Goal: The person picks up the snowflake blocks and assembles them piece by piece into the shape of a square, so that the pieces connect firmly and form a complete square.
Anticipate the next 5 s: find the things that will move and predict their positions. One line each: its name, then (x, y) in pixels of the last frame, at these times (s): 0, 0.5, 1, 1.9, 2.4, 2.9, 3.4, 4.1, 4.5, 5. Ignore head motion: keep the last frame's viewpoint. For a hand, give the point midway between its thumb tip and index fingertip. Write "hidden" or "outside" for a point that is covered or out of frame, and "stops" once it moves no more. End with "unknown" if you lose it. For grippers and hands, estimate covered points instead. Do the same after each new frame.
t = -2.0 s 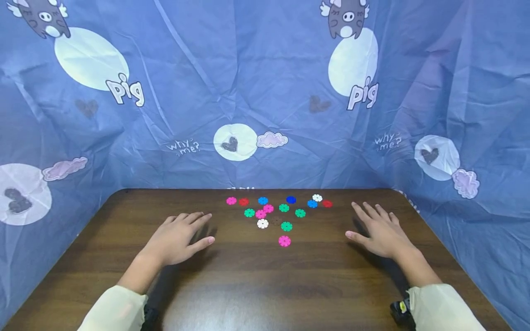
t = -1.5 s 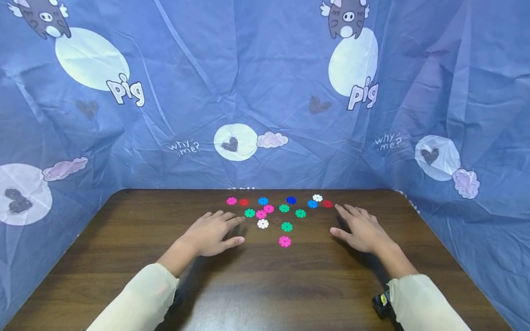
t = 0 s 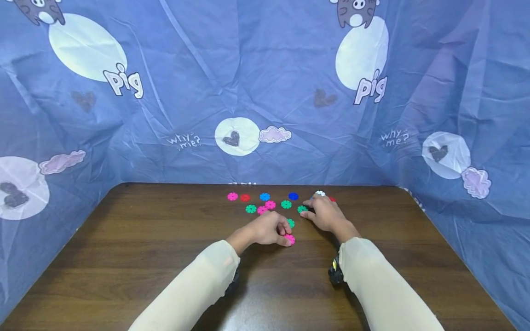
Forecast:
pink snowflake block: (289, 240) (289, 242) (278, 235) (267, 226) (270, 224) (274, 226) (273, 226) (272, 227) (270, 229) (263, 221)
green snowflake block: (303, 211) (303, 209) (303, 209) (292, 218) (289, 220) (285, 223) (284, 223) (280, 226) (280, 225) (273, 217)
left hand: (287, 237) (285, 238) (276, 229) (264, 221) (267, 218) (271, 219) (272, 218) (272, 219) (270, 219) (263, 212)
right hand: (297, 206) (297, 206) (300, 204) (290, 214) (287, 218) (283, 219) (280, 221) (278, 224) (277, 222) (283, 222)

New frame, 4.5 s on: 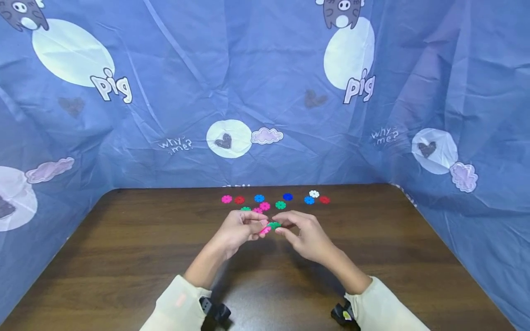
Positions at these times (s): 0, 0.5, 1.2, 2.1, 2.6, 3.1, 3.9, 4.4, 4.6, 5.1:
pink snowflake block: (265, 230) (257, 222) (257, 224) (257, 224) (258, 225) (259, 227) (260, 232) (260, 231) (257, 226) (249, 223)
green snowflake block: (274, 225) (267, 218) (266, 221) (266, 220) (268, 221) (268, 224) (268, 228) (269, 226) (267, 225) (259, 222)
green snowflake block: (283, 224) (283, 224) (283, 223) (280, 217) (278, 220) (278, 223) (275, 229) (277, 225) (275, 225) (269, 223)
right hand: (272, 223) (278, 223) (279, 220) (277, 212) (275, 215) (275, 217) (273, 221) (275, 217) (273, 218) (277, 212)

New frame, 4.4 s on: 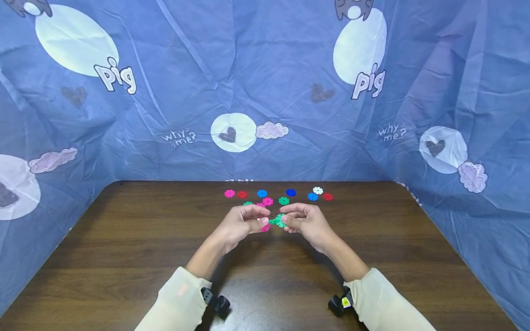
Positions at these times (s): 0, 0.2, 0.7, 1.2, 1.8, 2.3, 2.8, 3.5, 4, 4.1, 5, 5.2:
pink snowflake block: (263, 226) (260, 221) (252, 218) (248, 217) (247, 216) (246, 215) (247, 216) (248, 216) stops
green snowflake block: (272, 222) (270, 220) (262, 218) (259, 216) (257, 216) (257, 215) (258, 215) (259, 215) stops
green snowflake block: (281, 221) (278, 221) (272, 219) (269, 217) (268, 216) (267, 216) (268, 217) (269, 216) (270, 217) stops
light blue snowflake block: (312, 197) (312, 197) (312, 197) (312, 197) (312, 197) (309, 197) (310, 199) (293, 204) (283, 214) stops
right hand: (279, 213) (277, 214) (281, 208) (296, 194) (299, 192) (302, 194) (303, 198) (288, 201) (277, 212) stops

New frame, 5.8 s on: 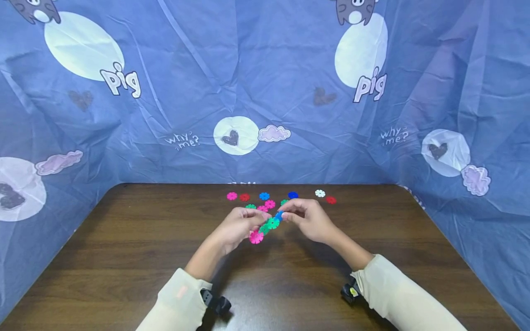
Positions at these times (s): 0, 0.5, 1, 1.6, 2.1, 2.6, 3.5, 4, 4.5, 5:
pink snowflake block: (256, 237) (253, 243) (252, 242) (251, 240) (253, 243) (254, 243) (254, 244) stops
green snowflake block: (273, 223) (270, 228) (266, 225) (264, 223) (266, 225) (266, 225) (267, 226) (265, 228) stops
light blue snowflake block: (280, 215) (275, 220) (271, 216) (268, 214) (270, 215) (271, 215) (271, 217) stops
right hand: (277, 212) (275, 214) (283, 211) (278, 214) (280, 205) (275, 201) (274, 203) (273, 204) stops

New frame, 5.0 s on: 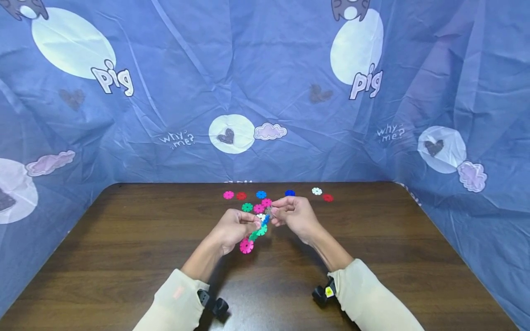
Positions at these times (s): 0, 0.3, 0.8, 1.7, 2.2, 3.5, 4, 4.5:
green snowflake block: (253, 236) (254, 236) (253, 236) (253, 231) hidden (250, 216) (248, 214) (244, 213)
light blue snowflake block: (266, 220) (266, 219) (266, 221) (266, 216) (266, 209) (266, 210) (263, 208) (259, 207)
left hand: (260, 222) (259, 222) (259, 222) (261, 212) (262, 210) (264, 209) (261, 207) (258, 206)
right hand: (269, 207) (269, 207) (269, 208) (271, 205) (270, 202) (270, 205) (273, 200) (317, 187)

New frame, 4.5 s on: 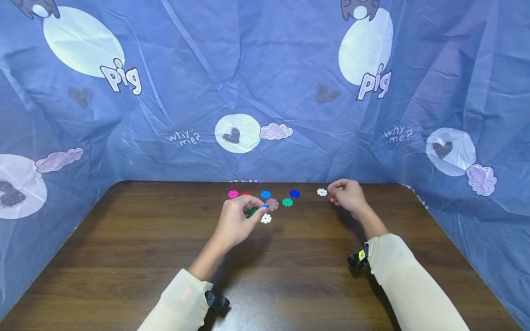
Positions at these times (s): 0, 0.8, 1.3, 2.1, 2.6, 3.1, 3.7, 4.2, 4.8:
pink snowflake block: hidden (245, 235) (247, 236) (254, 244) (260, 245) (272, 248) (271, 252) stops
green snowflake block: (249, 212) (251, 225) (251, 225) (255, 233) (261, 233) (271, 236) (271, 239) stops
green snowflake block: hidden hidden (254, 216) (257, 222) (261, 222) (269, 224) (270, 228) stops
light blue snowflake block: (264, 207) (260, 204) (258, 207) (257, 212) (261, 211) (267, 213) (269, 216) stops
brown snowflake block: (272, 204) (269, 200) (264, 196) (258, 202) (263, 202) (267, 205) (270, 209) stops
red snowflake block: (333, 199) (332, 198) (324, 201) (291, 207) (282, 202) (278, 203) (278, 207) stops
left hand: (263, 206) (262, 205) (256, 197) (256, 201) (260, 199) (263, 204) (267, 207) stops
right hand: (322, 188) (325, 198) (317, 200) (285, 206) (276, 200) (275, 200) (275, 205) stops

